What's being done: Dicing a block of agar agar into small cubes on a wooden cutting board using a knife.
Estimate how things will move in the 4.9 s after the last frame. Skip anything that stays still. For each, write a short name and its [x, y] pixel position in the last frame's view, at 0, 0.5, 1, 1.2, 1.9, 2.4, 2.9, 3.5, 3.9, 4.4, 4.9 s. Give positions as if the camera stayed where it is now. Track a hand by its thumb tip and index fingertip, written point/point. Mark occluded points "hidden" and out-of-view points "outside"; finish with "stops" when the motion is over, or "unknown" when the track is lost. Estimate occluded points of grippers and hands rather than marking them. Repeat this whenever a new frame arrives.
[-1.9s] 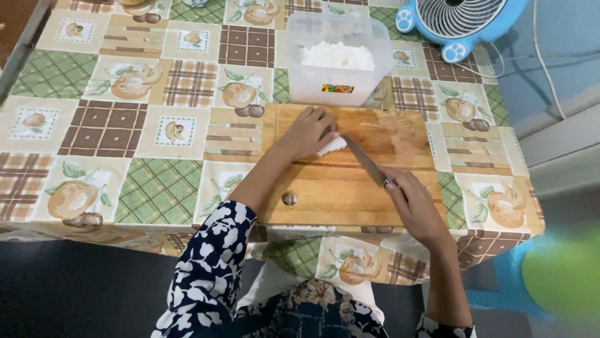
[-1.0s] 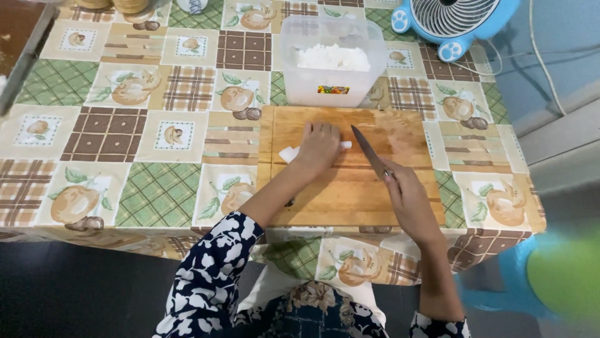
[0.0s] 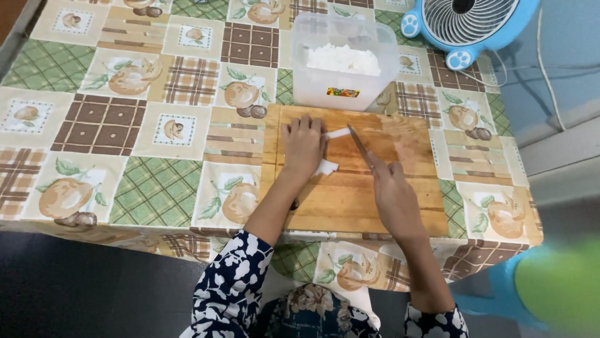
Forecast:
kitchen knife: [364, 152] [366, 156] [361, 158] [363, 160] [357, 158] [351, 159] [345, 157] [342, 157] [344, 159] [365, 161] [379, 161]
left hand: [326, 140]/[320, 132] [326, 140]/[317, 135] [325, 140]/[317, 135] [325, 141]/[316, 135] [325, 141]/[316, 135] [324, 140]/[316, 135] [325, 140]/[316, 136] [324, 140]/[316, 135] [322, 141]/[314, 136] [325, 141]/[321, 135] [341, 170]/[328, 156]
right hand: [378, 173]/[370, 155] [379, 177]/[374, 161] [375, 178]/[367, 161] [379, 181]/[372, 164] [373, 183]/[366, 164] [367, 182]/[359, 163] [361, 179]/[351, 159] [358, 178]/[348, 160] [361, 183]/[350, 163] [379, 182]/[371, 165] [391, 177]/[384, 160]

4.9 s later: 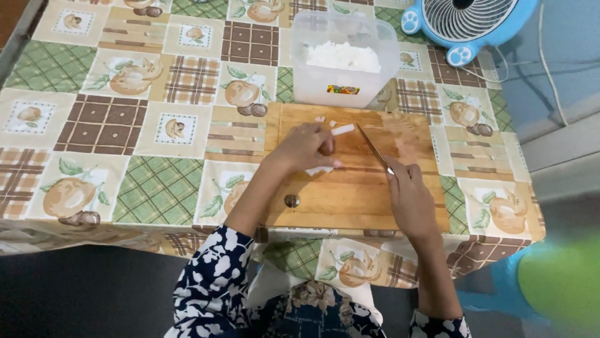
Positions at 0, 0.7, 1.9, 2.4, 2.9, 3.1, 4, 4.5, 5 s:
kitchen knife: [380, 158] [373, 161] [374, 162] [374, 164] [370, 167] [368, 162] [360, 167] stops
white agar strip: hidden [323, 152] [345, 143] stops
left hand: [341, 168]/[328, 153] [324, 160]/[324, 153] [339, 148]/[333, 141] [338, 148]/[332, 141] [333, 149]/[331, 142] [333, 149]/[331, 142] [332, 149]/[327, 144] stops
right hand: [392, 174]/[385, 157] [386, 179]/[378, 161] [388, 184]/[378, 165] [389, 188]/[380, 169] [388, 194]/[379, 173] [383, 193]/[375, 169] [376, 190]/[366, 171] [376, 192]/[362, 169] [376, 201]/[364, 171]

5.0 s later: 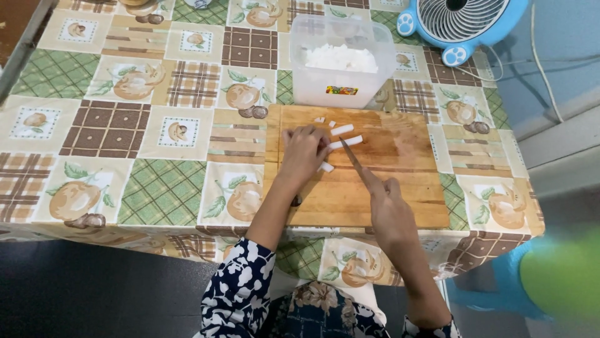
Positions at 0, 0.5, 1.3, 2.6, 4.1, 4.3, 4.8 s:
kitchen knife: [356, 163] [354, 170] [383, 155] [379, 161] [359, 169] [362, 175] [355, 172]
left hand: [329, 151]/[326, 146] [327, 151]/[326, 145] [327, 148]/[324, 141] [344, 149]/[345, 139] [327, 157]/[325, 149] stops
right hand: [376, 199]/[363, 171] [374, 205]/[359, 173] [402, 158]/[392, 152] [390, 175]/[388, 165] [373, 193]/[366, 175] [381, 200]/[373, 183] [368, 199]/[361, 176]

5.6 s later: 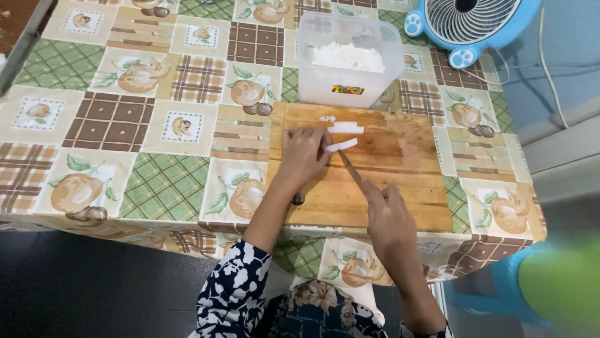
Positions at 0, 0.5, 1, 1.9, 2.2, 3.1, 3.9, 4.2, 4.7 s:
kitchen knife: [355, 175] [349, 172] [347, 173] [368, 134] [377, 130] [379, 171] [371, 166] [370, 170] [366, 167]
white agar strip: [341, 146] [341, 145] [341, 146] [338, 133] stops
white agar strip: hidden hidden hidden [314, 162] [311, 161] [347, 141] [342, 146] stops
left hand: [330, 156]/[326, 146] [328, 156]/[322, 144] [327, 159]/[322, 143] [323, 180]/[314, 160] [316, 179]/[309, 156] [349, 148]/[347, 138] [339, 155]/[336, 143] stops
right hand: [373, 201]/[363, 181] [367, 199]/[356, 179] [362, 196]/[355, 180] [378, 136]/[375, 131] [390, 131]/[385, 127] [381, 190]/[387, 169] [383, 193]/[378, 173] stops

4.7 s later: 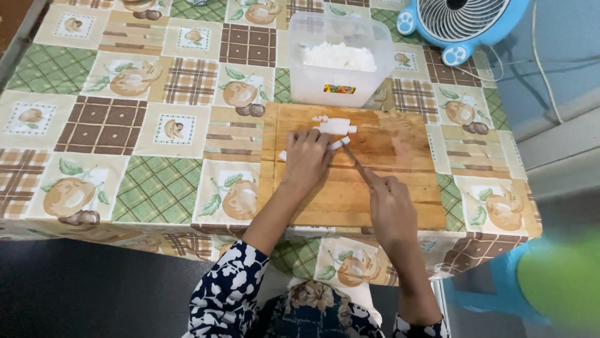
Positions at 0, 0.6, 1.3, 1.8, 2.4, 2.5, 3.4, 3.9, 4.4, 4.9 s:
kitchen knife: [359, 166] [357, 166] [353, 168] [353, 170] [352, 173] [348, 170] [364, 146] [367, 137] [366, 169] [361, 174]
white agar strip: [284, 156] [284, 156] hidden hidden hidden hidden [301, 165] [306, 157] [338, 150] [336, 150]
left hand: [331, 155]/[327, 144] [330, 156]/[325, 146] [327, 156]/[322, 147] [325, 157]/[320, 147] [324, 160]/[320, 145] [321, 156]/[317, 141] [306, 175]/[300, 162] [307, 164]/[302, 153] [341, 154]/[333, 145] [337, 156]/[329, 146]
right hand: [373, 191]/[367, 172] [373, 193]/[367, 173] [368, 193]/[360, 174] [370, 199]/[364, 179] [369, 202]/[362, 184] [366, 197]/[360, 178] [379, 145]/[373, 141] [382, 141]/[376, 134] [373, 195]/[373, 174] [370, 202]/[367, 181]

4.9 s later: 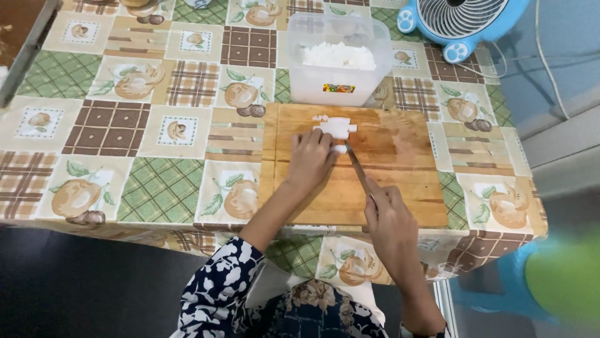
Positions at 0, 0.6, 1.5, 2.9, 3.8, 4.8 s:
kitchen knife: [360, 173] [356, 169] [354, 176] [349, 180] [346, 180] [344, 186]
left hand: [337, 156]/[329, 146] [331, 159]/[321, 150] [323, 161]/[316, 151] [323, 162]/[318, 152] [319, 164]/[314, 152] [317, 163]/[312, 153]
right hand: [369, 201]/[366, 180] [364, 197]/[361, 178] [365, 202]/[359, 184] [361, 206]/[354, 185] [359, 207]/[352, 187] [354, 210]/[346, 193]

